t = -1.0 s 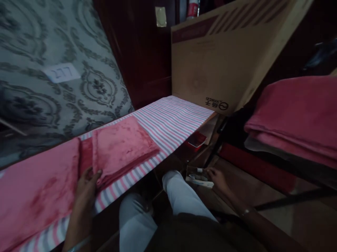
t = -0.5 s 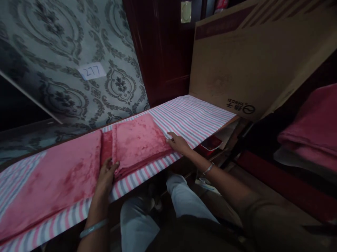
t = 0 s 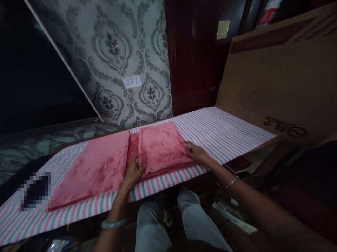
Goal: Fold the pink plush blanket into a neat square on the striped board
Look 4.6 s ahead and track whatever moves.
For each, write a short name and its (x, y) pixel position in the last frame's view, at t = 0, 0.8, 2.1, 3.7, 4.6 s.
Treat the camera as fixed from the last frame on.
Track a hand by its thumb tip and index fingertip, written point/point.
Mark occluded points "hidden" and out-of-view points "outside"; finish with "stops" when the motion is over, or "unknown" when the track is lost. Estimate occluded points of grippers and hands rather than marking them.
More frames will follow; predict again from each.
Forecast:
left hand: (146, 164)/(140, 156) (152, 145)/(147, 136) (108, 159)/(106, 154) (60, 193)/(58, 196) (63, 199)/(59, 201)
right hand: (184, 153)/(185, 142) (157, 134)/(158, 128) (159, 141)/(159, 135) (149, 164)/(147, 153) (126, 173)/(131, 177)

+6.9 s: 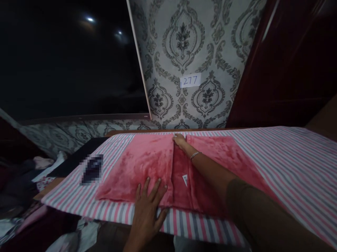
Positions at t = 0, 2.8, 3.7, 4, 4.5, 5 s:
pink plush blanket: (178, 170) (217, 167) (219, 164) (227, 164) (225, 163) (235, 170)
left hand: (164, 208)/(167, 187) (262, 199)/(264, 191) (271, 210)/(276, 196) (225, 176)/(218, 161) (212, 183)/(205, 168) (257, 223)/(261, 218)

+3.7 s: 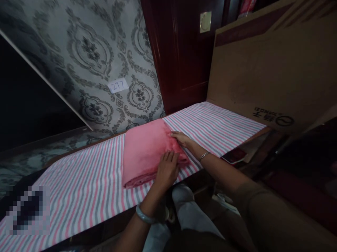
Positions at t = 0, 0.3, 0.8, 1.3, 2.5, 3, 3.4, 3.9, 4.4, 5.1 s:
left hand: (175, 165)/(178, 155) (147, 158)/(145, 149) (146, 166)/(143, 157) (161, 177)/(165, 173) (180, 156)/(182, 155) (178, 161)/(182, 160) (177, 164)/(182, 164) (181, 165)/(184, 165) (184, 162)/(187, 161) (190, 170)/(189, 161)
right hand: (169, 137)/(168, 136) (167, 141)/(165, 133) (173, 146)/(173, 137) (186, 159)/(185, 147) (188, 153)/(186, 155) (175, 129)/(173, 128) (162, 121)/(160, 121) (162, 120)/(160, 120) (162, 120)/(163, 123) (167, 130)/(169, 126)

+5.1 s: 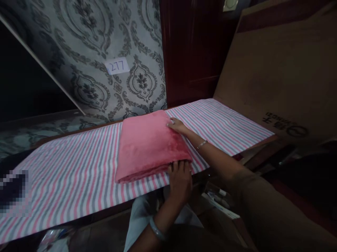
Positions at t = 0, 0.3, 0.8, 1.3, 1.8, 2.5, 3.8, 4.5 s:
left hand: (187, 171)/(188, 162) (189, 175)/(188, 160) (167, 170)/(169, 161) (161, 169)/(165, 168) (166, 167)/(172, 160) (172, 164)/(175, 161) (173, 163)/(175, 158) (141, 175)/(143, 170)
right hand: (167, 125)/(169, 120) (175, 136)/(174, 128) (182, 156)/(175, 152) (182, 156)/(175, 154) (180, 151)/(173, 149) (183, 151)/(178, 149) (184, 162)/(178, 155) (185, 163)/(180, 160)

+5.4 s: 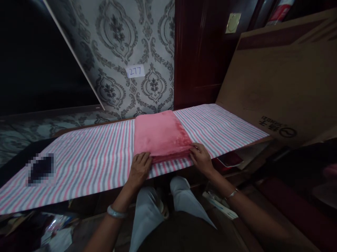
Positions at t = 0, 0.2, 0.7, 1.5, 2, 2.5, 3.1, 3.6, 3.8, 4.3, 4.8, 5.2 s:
left hand: (150, 161)/(153, 158) (150, 162)/(153, 158) (149, 161)/(153, 158) (165, 157)/(167, 155) (165, 158)/(168, 155) (165, 160)/(168, 155) (164, 159)/(166, 155) (143, 162)/(142, 159) (140, 165)/(142, 161) (158, 150)/(159, 143) (169, 143)/(171, 139) (170, 132)/(173, 130)
right hand: (192, 153)/(188, 151) (191, 153)/(188, 150) (192, 153)/(188, 150) (189, 153)/(186, 153) (181, 138)/(177, 134) (162, 136)/(157, 133) (163, 144)/(159, 138) (165, 144)/(161, 137) (164, 144)/(161, 137) (187, 137)/(183, 133) (181, 135)/(177, 135) (172, 143)/(169, 139)

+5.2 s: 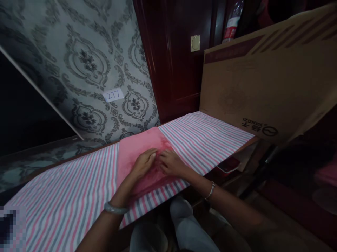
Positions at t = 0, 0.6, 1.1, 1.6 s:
left hand: (155, 155)/(159, 151) (159, 136)/(158, 131) (157, 128)/(156, 130) (154, 127)/(153, 128)
right hand: (159, 167)/(156, 163) (157, 178)/(150, 163) (157, 179)/(150, 163) (159, 177)/(152, 164)

